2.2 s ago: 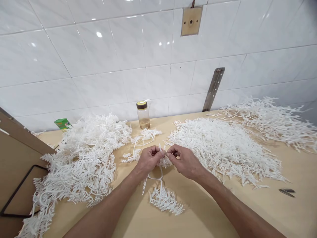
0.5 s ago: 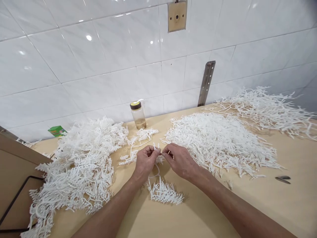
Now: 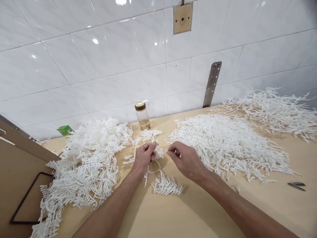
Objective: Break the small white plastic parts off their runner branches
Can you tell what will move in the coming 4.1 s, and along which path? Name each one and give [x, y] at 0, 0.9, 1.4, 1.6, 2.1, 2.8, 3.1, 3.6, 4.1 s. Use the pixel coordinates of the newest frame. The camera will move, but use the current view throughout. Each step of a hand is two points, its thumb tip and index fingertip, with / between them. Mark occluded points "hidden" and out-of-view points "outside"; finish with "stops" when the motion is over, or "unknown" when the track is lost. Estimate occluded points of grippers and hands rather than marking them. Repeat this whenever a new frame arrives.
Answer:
white plastic runner branch with small parts: [159, 170] [162, 172] [165, 172] stops
left hand: [157, 142]/[155, 149] [160, 145]/[161, 150] [166, 154]/[163, 155] [169, 153]/[163, 157] [165, 148]/[161, 154] [168, 150]/[163, 156] [170, 152]/[164, 156] [169, 151]/[162, 157] [167, 150]/[163, 157]
right hand: [171, 151]/[171, 154] [168, 148]/[170, 156] [169, 145]/[173, 153] [169, 145]/[173, 152] [168, 151]/[168, 148] [169, 149]/[172, 155] [170, 148]/[173, 153] [170, 147]/[172, 152] [169, 150]/[170, 153]

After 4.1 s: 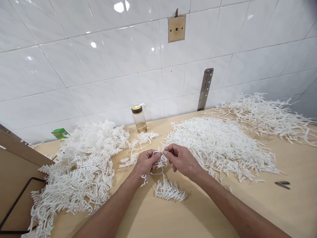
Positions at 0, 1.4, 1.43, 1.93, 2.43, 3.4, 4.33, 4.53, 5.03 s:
left hand: [163, 152]/[159, 160] [169, 158]/[160, 164] [170, 158]/[161, 163] [169, 157]/[158, 164] [169, 156]/[159, 163] [164, 154]/[157, 161] [166, 155]/[159, 162] [166, 155]/[158, 162] [164, 157]/[160, 162]
right hand: [165, 152]/[166, 155] [174, 149]/[172, 152] [177, 147]/[174, 151] [165, 154]/[166, 158] [168, 157]/[169, 161] [167, 154]/[164, 155] [167, 157]/[167, 159] [167, 157]/[167, 160] [167, 160]/[168, 165]

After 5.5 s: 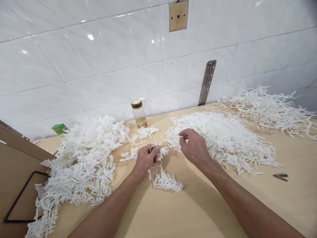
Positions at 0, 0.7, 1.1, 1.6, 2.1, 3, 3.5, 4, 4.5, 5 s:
left hand: [162, 146]/[158, 153] [165, 148]/[160, 154] [168, 152]/[159, 155] [166, 148]/[158, 157] [160, 143]/[153, 154] [160, 143]/[153, 155] [159, 143]/[155, 155] [162, 146]/[155, 155] [160, 144]/[155, 155] [164, 146]/[160, 154]
right hand: [183, 138]/[180, 137] [167, 151]/[167, 154] [170, 150]/[166, 150] [170, 146]/[167, 147] [168, 143]/[169, 148] [163, 152]/[164, 156] [164, 151]/[163, 153] [171, 149]/[169, 149] [173, 143]/[173, 145] [164, 150]/[169, 156]

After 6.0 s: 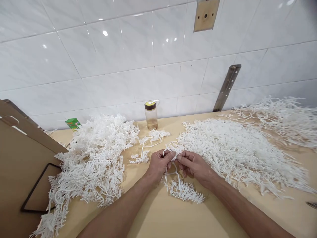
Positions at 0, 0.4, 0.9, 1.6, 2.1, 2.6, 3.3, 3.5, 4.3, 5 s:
right hand: [176, 156]/[181, 164] [178, 155]/[181, 160] [177, 154]/[180, 160] [175, 157]/[178, 164] [174, 159]/[180, 161] [190, 146]/[190, 149] [178, 157]/[182, 163] [178, 159]/[180, 163] [196, 145]/[193, 144] [182, 154]/[180, 156]

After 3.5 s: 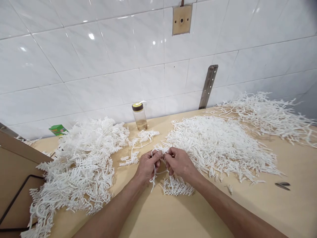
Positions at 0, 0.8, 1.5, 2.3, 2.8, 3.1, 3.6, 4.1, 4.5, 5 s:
left hand: [164, 151]/[161, 159] [166, 153]/[162, 161] [164, 152]/[162, 161] [162, 149]/[157, 160] [162, 149]/[156, 158] [167, 153]/[159, 161] [168, 156]/[162, 163] [168, 157]/[162, 165] [167, 155]/[160, 163] [165, 155]/[159, 162]
right hand: [166, 157]/[168, 160] [181, 142]/[179, 142] [168, 152]/[167, 154] [166, 154]/[164, 158] [165, 156]/[164, 159] [172, 147]/[170, 148] [169, 154]/[167, 157] [171, 156]/[169, 160] [170, 153]/[168, 155] [167, 153]/[165, 155]

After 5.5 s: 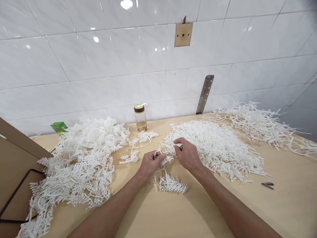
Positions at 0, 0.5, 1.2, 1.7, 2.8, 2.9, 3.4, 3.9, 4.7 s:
white plastic runner branch with small parts: [164, 170] [163, 169] [161, 170] [161, 170] [161, 169] [161, 169] [161, 167] [161, 167] [153, 162]
left hand: [167, 154]/[159, 162] [166, 153]/[159, 160] [162, 154]/[159, 160] [163, 155]/[159, 161] [162, 153]/[157, 159] [162, 154]/[157, 159] [160, 151]/[155, 157] [161, 148]/[155, 158] [154, 144]/[147, 153]
right hand: [177, 145]/[175, 143] [166, 155]/[166, 158] [166, 157]/[166, 162] [173, 154]/[172, 157] [167, 159]/[166, 163] [169, 160]/[168, 164] [177, 149]/[175, 152] [166, 156]/[163, 157] [162, 163]/[159, 169]

